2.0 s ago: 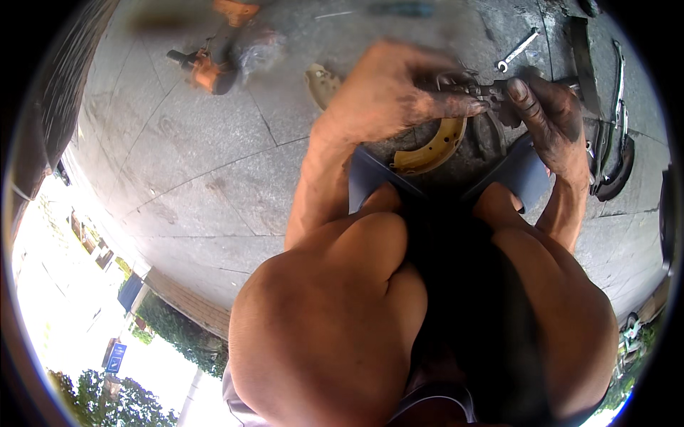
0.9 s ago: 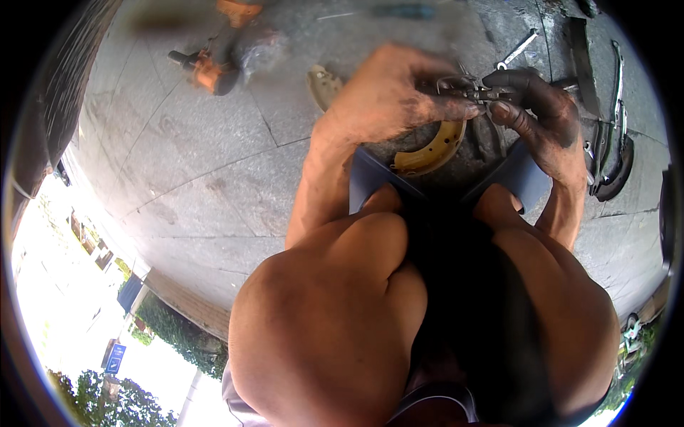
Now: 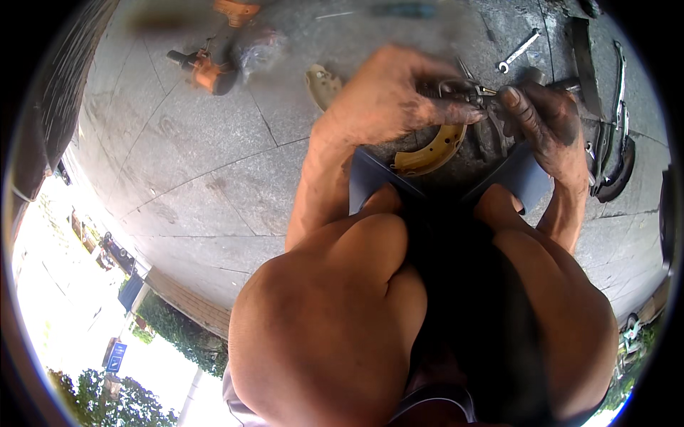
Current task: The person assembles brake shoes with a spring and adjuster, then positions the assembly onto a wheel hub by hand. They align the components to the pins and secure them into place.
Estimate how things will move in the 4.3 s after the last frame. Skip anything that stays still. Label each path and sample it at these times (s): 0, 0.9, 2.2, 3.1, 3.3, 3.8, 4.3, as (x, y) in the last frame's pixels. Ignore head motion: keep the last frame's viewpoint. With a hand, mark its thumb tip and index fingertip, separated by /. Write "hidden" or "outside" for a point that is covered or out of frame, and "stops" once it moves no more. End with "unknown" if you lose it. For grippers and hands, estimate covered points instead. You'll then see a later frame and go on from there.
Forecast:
left hand: (469, 124)/(468, 96) (462, 120)/(461, 93) (462, 123)/(463, 93) (462, 121)/(460, 92) stops
right hand: (499, 96)/(502, 112) (497, 94)/(494, 105) (508, 97)/(498, 81) (490, 104)/(485, 83) (485, 95)/(482, 74) (499, 97)/(491, 73) (493, 105)/(488, 89)

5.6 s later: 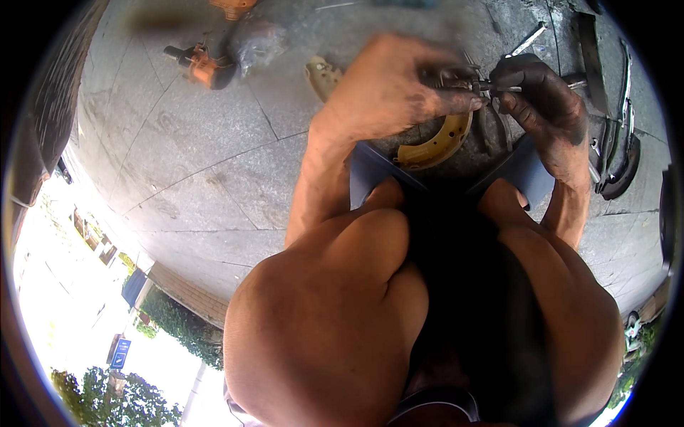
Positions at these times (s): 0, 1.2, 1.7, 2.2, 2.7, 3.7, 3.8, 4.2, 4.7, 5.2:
right hand: (504, 96)/(497, 69) (498, 100)/(492, 79) (502, 94)/(494, 75) (513, 92)/(504, 67) (505, 88)/(497, 68) (497, 95)/(488, 69) (495, 96)/(483, 68) (493, 87)/(482, 61) (500, 94)/(490, 66) (497, 91)/(487, 61)

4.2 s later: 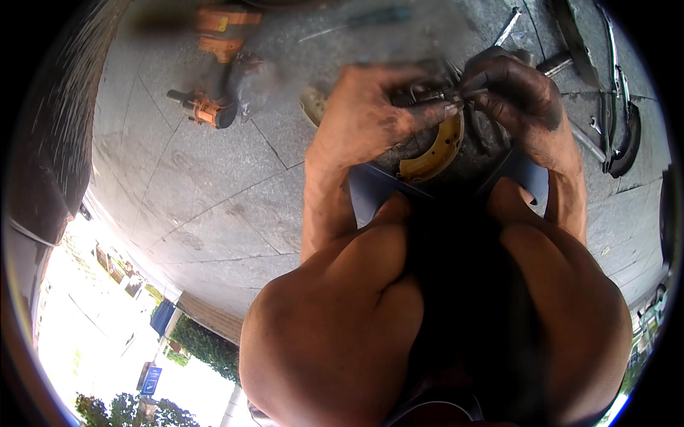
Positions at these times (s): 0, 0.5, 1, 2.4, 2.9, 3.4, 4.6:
metal brake adjuster strut: (431, 95) (431, 92) (434, 92) (433, 93) (433, 94) (432, 91) (379, 118)
left hand: (447, 116)/(437, 89) (448, 115)/(439, 84) (448, 114)/(439, 84) (447, 113)/(438, 85) (449, 113)/(439, 82) (449, 113)/(441, 83) (359, 133)/(369, 119)
right hand: (470, 92)/(458, 67) (477, 98)/(464, 72) (474, 96)/(460, 67) (475, 96)/(465, 67) (477, 88)/(468, 65) (475, 94)/(461, 77) (388, 114)/(388, 104)

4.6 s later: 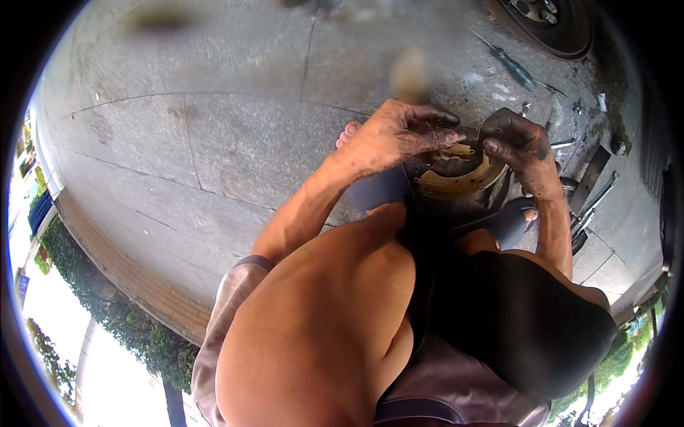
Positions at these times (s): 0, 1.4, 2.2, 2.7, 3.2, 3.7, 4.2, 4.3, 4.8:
metal brake adjuster strut: (470, 137) (507, 146) (506, 151) (502, 143) (502, 138) (493, 139) (482, 129) (476, 129) hidden
dark coil spring: (467, 136) (494, 139) (489, 136) (490, 132) (492, 129) (481, 128) (476, 126) (472, 127) hidden
left hand: (455, 137)/(455, 127) (469, 117)/(465, 115) (477, 114)/(474, 112) (479, 112)/(477, 110) (483, 121)/(478, 114) (470, 117)/(461, 112) (467, 113)/(464, 111) (469, 115)/(464, 115) (415, 77)/(397, 70)
right hand: (483, 141)/(480, 131) (505, 158)/(509, 117) (510, 173)/(499, 139) (514, 153)/(503, 138) (512, 156)/(503, 131) (509, 159)/(495, 128) (493, 146)/(491, 121) (490, 143)/(488, 123) (487, 125)/(479, 108)

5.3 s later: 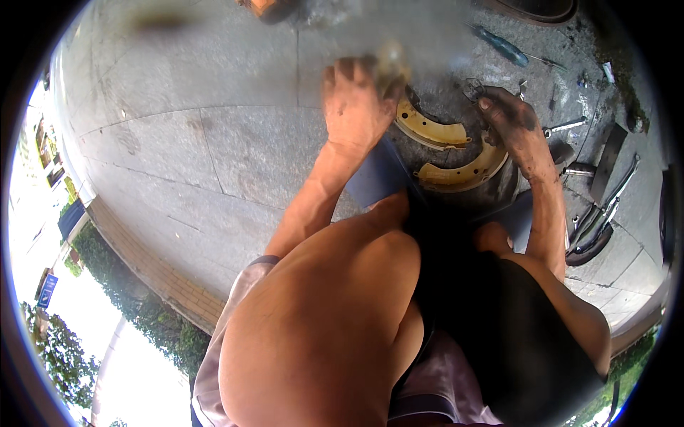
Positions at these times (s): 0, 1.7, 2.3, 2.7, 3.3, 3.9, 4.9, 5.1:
metal brake adjuster strut: hidden hidden hidden (385, 125) (411, 129) (445, 136) (400, 138) (402, 140)
forked adjuster end screw: (473, 90) (504, 98) (504, 93) (499, 95) (492, 80) (459, 117) hidden hidden
yellow brake shoe with lever: (408, 117) (392, 110) (421, 78) (427, 94) (431, 86) stops
left hand: (400, 85)/(379, 64) (412, 119)/(417, 108) (437, 97)/(438, 88) (446, 126)/(444, 117) (409, 93)/(404, 58) (439, 117)/(442, 111) (357, 122)/(366, 126) (364, 123)/(372, 131)
right hand: (481, 101)/(479, 97) (515, 105)/(505, 102) (509, 106)/(504, 98) (502, 107)/(498, 95) (498, 96)/(492, 85) (473, 141)/(467, 121) (486, 68)/(484, 49) (458, 94)/(462, 73)

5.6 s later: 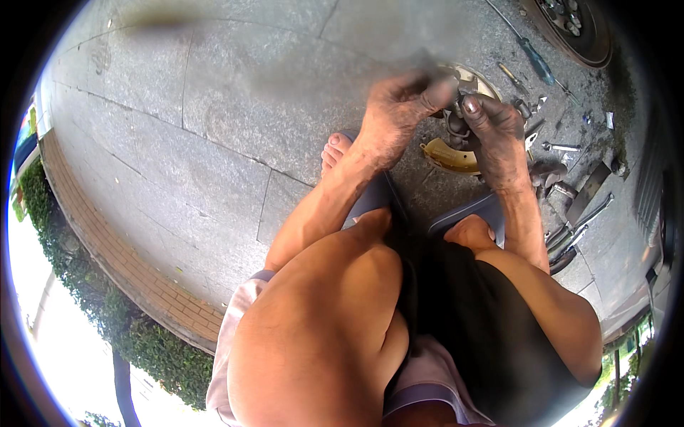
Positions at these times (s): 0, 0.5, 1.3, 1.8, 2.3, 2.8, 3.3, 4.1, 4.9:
metal brake adjuster strut: (456, 100) (460, 98) (518, 50) (496, 52) stops
dark coil spring: (449, 92) (452, 118) (428, 131) (424, 126) (422, 126) (422, 126) (423, 127) (431, 123) (418, 119)
left hand: (439, 78)/(447, 78) (457, 128)/(452, 131) (425, 130)/(429, 126) (419, 119)/(424, 115) (417, 126)/(411, 118) (403, 101)/(398, 110) (410, 107)/(416, 123) (419, 105)/(426, 126) (406, 102)/(413, 109)
right hand: (460, 100)/(448, 107) (475, 84)/(463, 83) (505, 42)/(518, 40) (426, 135)/(430, 116) (417, 134)/(419, 119) (424, 124)/(433, 112) (433, 124)/(445, 113) (445, 124)/(455, 109) (420, 126)/(424, 132)

